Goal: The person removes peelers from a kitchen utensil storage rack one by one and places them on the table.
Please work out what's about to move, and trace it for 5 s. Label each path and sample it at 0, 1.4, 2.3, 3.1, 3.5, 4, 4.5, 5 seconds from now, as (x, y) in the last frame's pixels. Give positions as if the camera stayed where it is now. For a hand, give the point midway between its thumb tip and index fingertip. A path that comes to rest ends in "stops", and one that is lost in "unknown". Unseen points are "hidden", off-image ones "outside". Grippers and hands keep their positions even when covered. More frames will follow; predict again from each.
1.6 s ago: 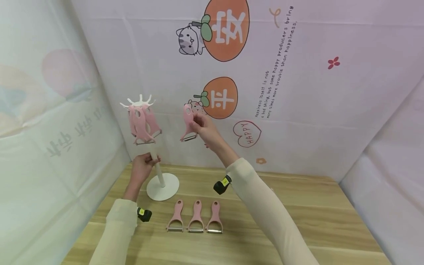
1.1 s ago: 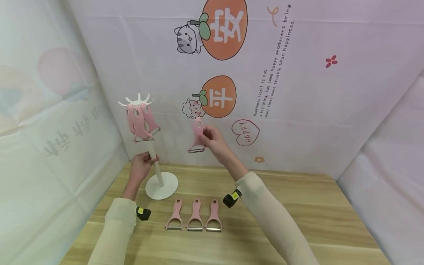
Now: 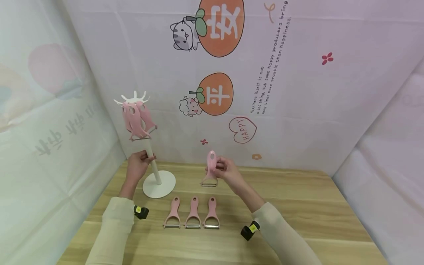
pink peeler: (211, 169) (231, 210) (228, 212) stops
right hand: (215, 168) (235, 204) (234, 208) (239, 201) (238, 199) (226, 188) (189, 144) (162, 113)

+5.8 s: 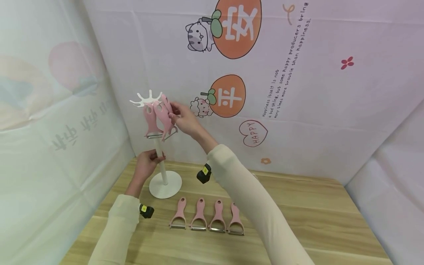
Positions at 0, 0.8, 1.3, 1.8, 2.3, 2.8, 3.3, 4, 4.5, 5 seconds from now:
pink peeler: (169, 116) (183, 110) (195, 122) (207, 136) (215, 151) (222, 163) (230, 178) (246, 194) (255, 209) (256, 216)
right hand: (171, 109) (185, 109) (196, 125) (206, 137) (215, 152) (223, 165) (232, 180) (249, 197) (259, 206) (260, 212)

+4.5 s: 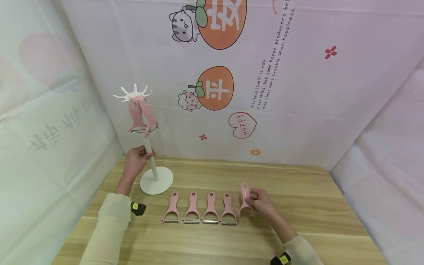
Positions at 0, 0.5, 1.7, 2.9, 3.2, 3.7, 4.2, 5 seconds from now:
pink peeler: (246, 200) (247, 206) (250, 218) stops
pink peeler: (148, 117) (148, 117) (148, 117) (148, 117) (148, 117) (148, 117) (152, 114) (167, 115)
right hand: (250, 197) (251, 203) (256, 195) (197, 154) (184, 141) (163, 111) (155, 111) (169, 114)

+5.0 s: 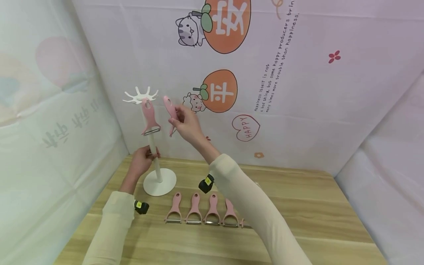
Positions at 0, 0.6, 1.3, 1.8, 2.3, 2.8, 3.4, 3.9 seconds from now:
pink peeler: (172, 116) (188, 129) (202, 142) (211, 152) (223, 167) (239, 183) (256, 196) (267, 204)
right hand: (174, 116) (190, 130) (204, 143) (213, 154) (224, 168) (240, 182) (259, 195) (270, 202)

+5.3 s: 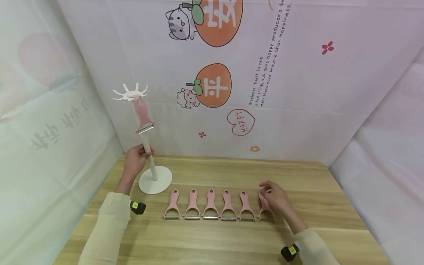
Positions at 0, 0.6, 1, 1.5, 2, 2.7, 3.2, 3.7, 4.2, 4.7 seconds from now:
pink peeler: (142, 115) (142, 115) (142, 115) (142, 115) (147, 113) (156, 107) (187, 121) (213, 140) (229, 158) (244, 176)
right hand: (265, 189) (228, 166) (194, 146) (160, 112) (149, 108) (158, 103) (188, 118) (213, 137) (230, 156) (246, 172)

